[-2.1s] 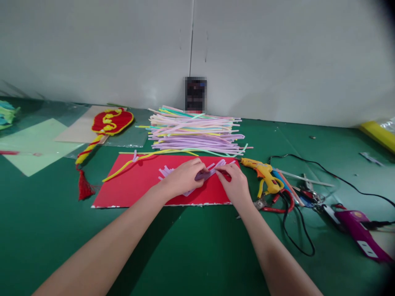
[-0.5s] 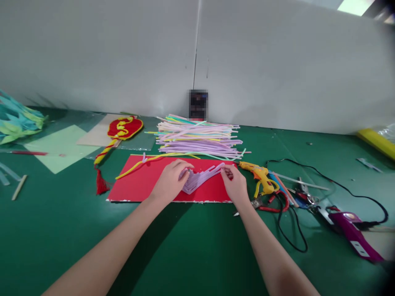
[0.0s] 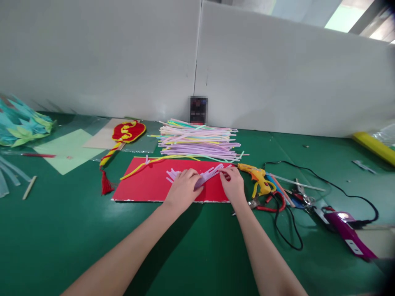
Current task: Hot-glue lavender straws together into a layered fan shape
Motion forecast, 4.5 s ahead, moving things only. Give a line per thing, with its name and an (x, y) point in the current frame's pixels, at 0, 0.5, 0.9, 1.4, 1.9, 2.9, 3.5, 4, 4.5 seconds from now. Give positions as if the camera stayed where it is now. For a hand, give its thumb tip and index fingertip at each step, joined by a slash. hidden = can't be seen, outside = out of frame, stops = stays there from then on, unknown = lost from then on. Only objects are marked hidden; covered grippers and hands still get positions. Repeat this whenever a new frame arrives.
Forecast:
yellow hot glue gun: (257, 175) (257, 175) (257, 175) (257, 175) (257, 175) (254, 172) (260, 171) (250, 169) (222, 178)
left hand: (201, 185)/(204, 179) (184, 187)/(187, 184) (190, 195)/(192, 190) stops
right hand: (222, 172)/(218, 171) (221, 173)/(217, 171) (206, 182)/(203, 179) (198, 188)/(193, 187) (198, 188)/(192, 187) (244, 169)/(244, 168) (262, 176)/(266, 180) (239, 177)/(250, 176) (220, 190)/(227, 181)

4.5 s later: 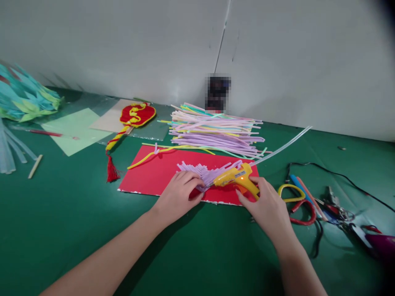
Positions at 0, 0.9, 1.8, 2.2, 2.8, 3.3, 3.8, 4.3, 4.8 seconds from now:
yellow hot glue gun: (239, 176) (238, 176) (240, 176) (241, 176) (241, 176) (250, 172) (252, 171) (282, 170) (287, 175)
right hand: (239, 191)/(248, 181) (243, 190)/(247, 182) (246, 190)/(250, 181) (247, 189)/(251, 181) (248, 190)/(251, 181) (248, 186)/(259, 179) (250, 186)/(261, 179) (271, 179)/(285, 180) (276, 180)/(292, 181)

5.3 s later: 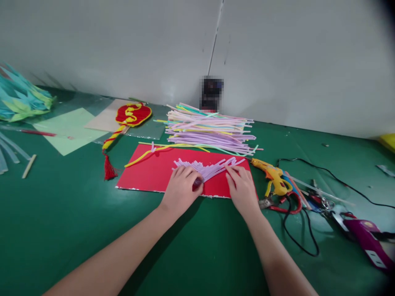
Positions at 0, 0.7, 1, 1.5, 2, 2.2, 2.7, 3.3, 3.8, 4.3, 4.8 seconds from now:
right hand: (231, 175)/(225, 164) (226, 167)/(224, 166) (222, 168)/(224, 165) (217, 173)/(222, 165) (217, 173)/(223, 164) (217, 171)/(223, 164) (217, 169)/(223, 164) (216, 170)/(223, 164) (221, 171)/(222, 165) (219, 173)/(223, 165) (217, 173)/(222, 164)

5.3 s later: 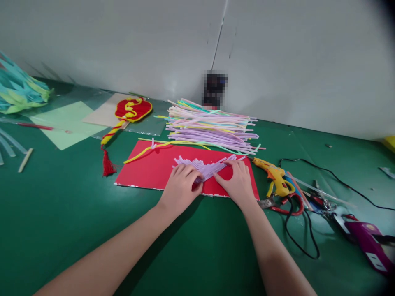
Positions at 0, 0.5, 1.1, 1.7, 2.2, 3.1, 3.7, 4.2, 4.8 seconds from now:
left hand: (199, 182)/(202, 179) (200, 182)/(202, 180) (200, 182)/(202, 179) (200, 182)/(202, 180) (200, 182)/(203, 180) (192, 174)/(199, 168) (186, 171)/(195, 166) (185, 161)/(189, 156) (206, 169)/(196, 169)
right hand: (215, 173)/(224, 163) (213, 176)/(224, 162) (211, 177)/(224, 162) (219, 171)/(223, 163) (224, 168)/(223, 163) (239, 168)/(233, 161) (234, 173)/(230, 166) (231, 174)/(226, 164) (231, 174)/(228, 163)

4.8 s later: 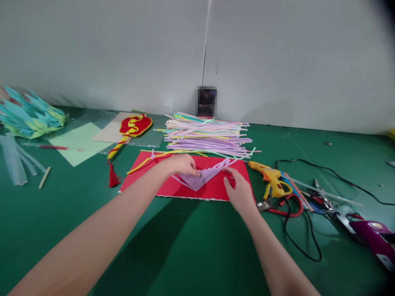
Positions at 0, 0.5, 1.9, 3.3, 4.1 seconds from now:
left hand: (201, 175)/(193, 176) (194, 173)/(197, 168) (193, 169)/(192, 165) (228, 168)/(224, 168) (225, 170)/(222, 169)
right hand: (226, 178)/(223, 168) (226, 178)/(221, 171) (221, 185)/(216, 177) (235, 174)/(230, 174) (244, 170)/(238, 171)

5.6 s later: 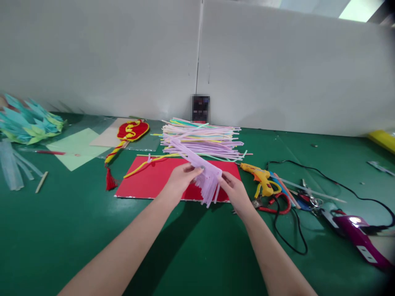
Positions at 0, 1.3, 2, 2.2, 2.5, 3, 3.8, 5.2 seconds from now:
lavender straw fan: (207, 175) (187, 185) (185, 168) (185, 166) (186, 163) (193, 176) (196, 185) (190, 167)
yellow hot glue gun: (261, 176) (265, 168) (230, 158) (231, 160) (229, 160) (231, 166) (243, 167) (229, 161)
left hand: (204, 169)/(203, 168) (187, 178)/(187, 172) (185, 158)/(185, 160) unknown
right hand: (218, 177)/(213, 172) (266, 175)/(269, 181) (219, 167)/(227, 168) (219, 170)/(228, 172) (219, 171)/(228, 172) (216, 173)/(223, 173) (220, 172)/(230, 173) (217, 172)/(230, 168)

